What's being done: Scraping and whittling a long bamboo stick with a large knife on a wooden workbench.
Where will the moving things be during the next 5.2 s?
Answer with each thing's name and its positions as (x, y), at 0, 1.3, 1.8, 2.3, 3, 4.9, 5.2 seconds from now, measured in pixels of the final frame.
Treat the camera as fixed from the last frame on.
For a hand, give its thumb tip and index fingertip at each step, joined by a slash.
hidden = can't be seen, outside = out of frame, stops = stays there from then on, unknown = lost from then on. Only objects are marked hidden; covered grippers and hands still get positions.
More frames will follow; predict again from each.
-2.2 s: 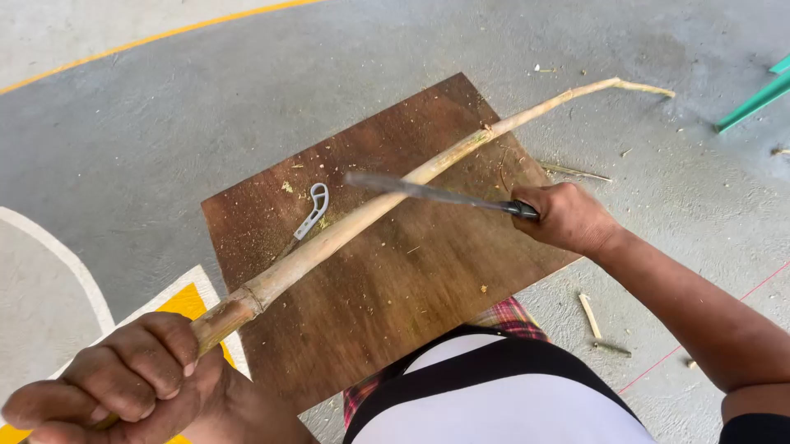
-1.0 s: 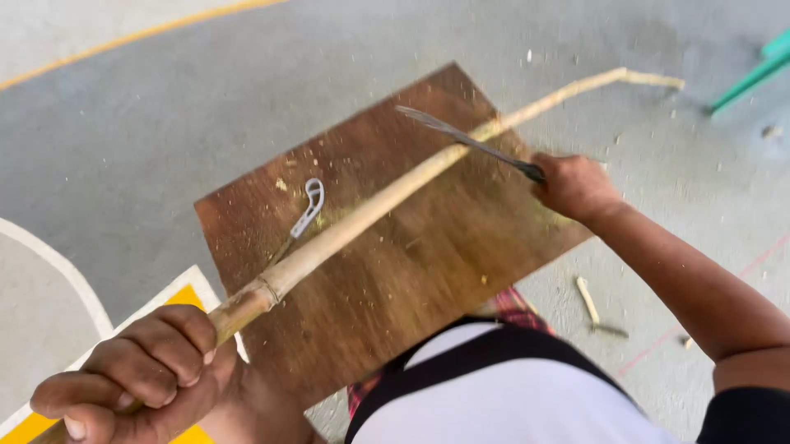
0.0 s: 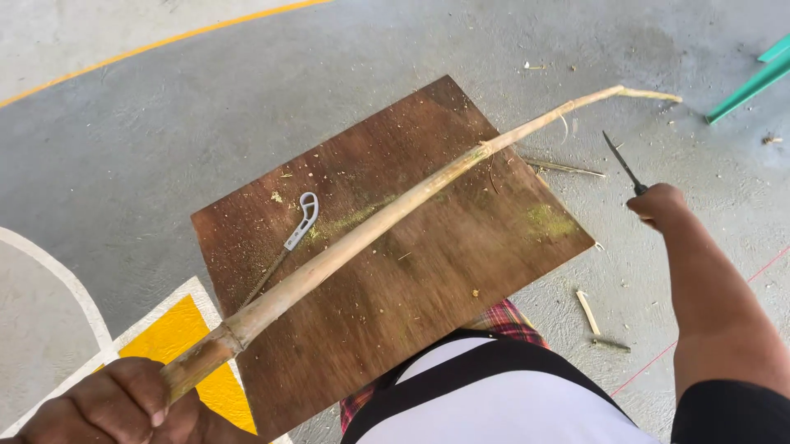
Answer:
long bamboo stick: (399, 211) (408, 213) (393, 205) (400, 197) (386, 199) hidden (378, 227)
large knife with black handle: (626, 166) (663, 83) (624, 136) (466, 191) (442, 208) (461, 182) (472, 172)
left hand: (69, 426)/outside outside outside outside (39, 381)/(40, 403) unknown
right hand: (632, 202)/(646, 212) (620, 130)/(621, 132) (611, 182)/(621, 190) (523, 231)/(537, 221) (508, 237)/(519, 225) (509, 218)/(519, 224) (503, 212)/(514, 214)

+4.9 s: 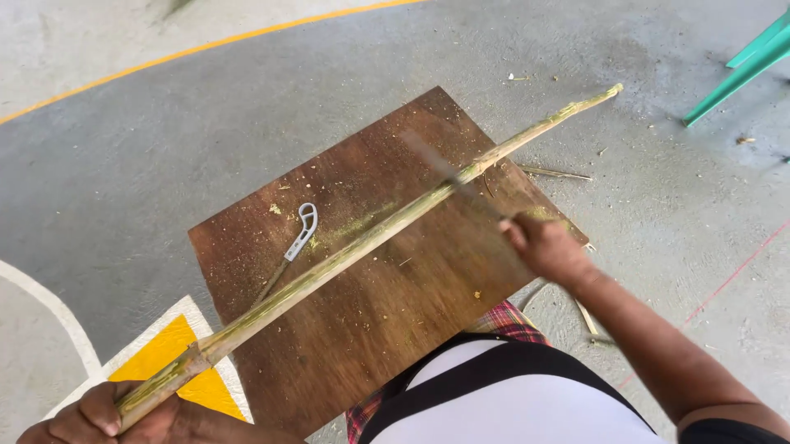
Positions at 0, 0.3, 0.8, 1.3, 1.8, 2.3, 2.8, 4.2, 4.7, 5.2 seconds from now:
long bamboo stick: hidden (385, 231) (384, 222) (381, 205) (392, 236) (402, 244) (392, 222) hidden (398, 183) (388, 197)
large knife with black handle: (463, 185) (474, 175) (463, 171) (515, 141) (515, 140) (507, 175) (438, 181) (451, 153) (456, 126) (429, 161)
right hand: (511, 218)/(520, 225) (505, 213)/(516, 215) (498, 214)/(508, 216) (523, 175)/(539, 185) (545, 172)/(558, 185) (531, 200)/(546, 218) (489, 217)/(496, 217) (479, 188)/(483, 193) (470, 167)/(481, 176) (472, 186)/(482, 196)

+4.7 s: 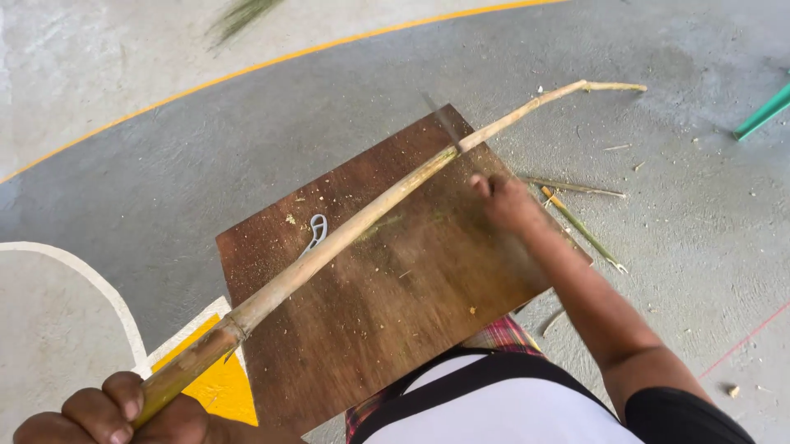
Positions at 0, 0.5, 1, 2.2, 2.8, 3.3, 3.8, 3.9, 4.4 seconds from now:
long bamboo stick: (389, 201) (384, 214) (390, 222) (369, 214) (371, 219) (364, 226) (328, 175) (320, 158) (371, 167)
large knife with black handle: (458, 147) (429, 180) (493, 151) (460, 206) (459, 201) (456, 199) (457, 199) (456, 197) (501, 166)
left hand: (78, 416)/outside outside outside (362, 195)/(377, 200) (376, 200)/(382, 201) (361, 250)/(342, 239) (337, 240)/(311, 215) (329, 201)/(291, 165) (313, 186)/(316, 167)
right hand: (471, 186)/(484, 194) (470, 205)/(484, 214) (513, 179)/(532, 193) (475, 268)/(482, 270) (474, 260)/(481, 266) (472, 258)/(479, 264) (473, 253)/(481, 260) (474, 252)/(482, 260) (512, 238)/(513, 237)

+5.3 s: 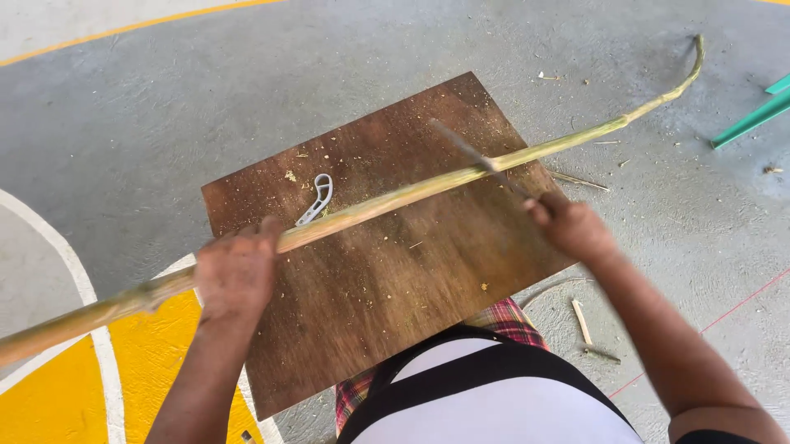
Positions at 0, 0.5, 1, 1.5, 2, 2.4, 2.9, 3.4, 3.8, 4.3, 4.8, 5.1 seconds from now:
long bamboo stick: (407, 195) (419, 166) (423, 171) (427, 183) (422, 178) (424, 174) (419, 170) (423, 168) (427, 167) (424, 190) (418, 189) (417, 196)
large knife with black handle: (490, 168) (488, 157) (445, 176) (510, 152) (435, 197) (510, 138) (499, 146) (453, 168) (512, 145) (507, 156) (447, 179) (531, 146)
left hand: (259, 243)/(265, 232) (294, 175)/(293, 172) (290, 205)/(304, 180) (317, 209)/(324, 197) (310, 217)/(316, 197) (309, 214)/(319, 196) (288, 217)/(297, 195) (313, 168)/(298, 188) (311, 175)/(299, 194) (293, 239)/(307, 228) (305, 247)/(315, 225) (300, 250)/(310, 234)
right hand: (513, 216)/(526, 216) (520, 203)/(534, 202) (499, 213)/(505, 205) (527, 191)/(542, 194) (516, 203)/(526, 196) (528, 184)/(540, 193) (536, 181)/(551, 185) (517, 192)/(522, 190) (535, 178)/(545, 184) (529, 192)/(543, 201) (502, 202)/(514, 205) (551, 176)/(573, 186)

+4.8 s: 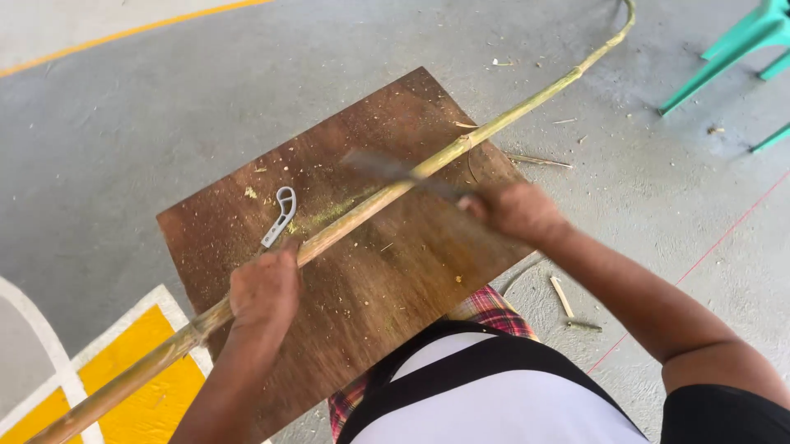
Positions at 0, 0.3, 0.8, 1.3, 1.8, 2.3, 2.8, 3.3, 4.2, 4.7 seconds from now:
long bamboo stick: (389, 194) (389, 201) (387, 196) (394, 192) (372, 205) (366, 213) (389, 182) (435, 153) (430, 164) (425, 158)
large knife with black handle: (417, 180) (496, 138) (571, 132) (504, 113) (550, 107) (529, 157) (497, 165) (443, 175) (473, 134) (481, 124)
left hand: (280, 267)/(288, 243) (274, 271)/(283, 253) (224, 238)/(226, 238) (225, 256)/(224, 250) (243, 275)/(229, 256) (277, 335)/(240, 335) (111, 230)/(167, 234) (57, 220)/(139, 221) (33, 257)/(115, 255) outside/(97, 284)
right hand: (473, 198)/(487, 198) (519, 165)/(541, 173) (592, 160)/(606, 179) (506, 163)/(533, 168) (574, 160)/(583, 151) (539, 200)/(563, 206) (521, 222)/(541, 224) (495, 211)/(495, 213) (480, 172)/(488, 182) (498, 152)/(512, 162)

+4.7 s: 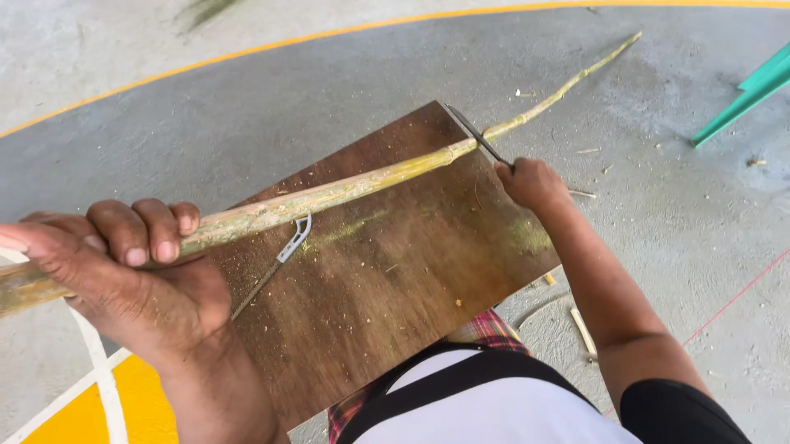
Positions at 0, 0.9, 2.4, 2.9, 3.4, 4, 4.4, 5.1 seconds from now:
long bamboo stick: (395, 174) hidden hidden hidden (372, 207) (383, 220) (391, 202) (405, 207)
large knife with black handle: (483, 142) (490, 131) (527, 135) (716, 134) (705, 205) (407, 199) (472, 158) (467, 166)
thin bamboo shaving strip: hidden (482, 89) (530, 202) (668, 190) (757, 271) (632, 303) stops
right hand: (498, 169)/(515, 178) (514, 156)/(528, 167) (515, 164)/(512, 172) (689, 140)/(698, 140) (681, 235)/(694, 247) (459, 238)/(465, 233) (480, 202)/(484, 206) (493, 204)/(501, 210)

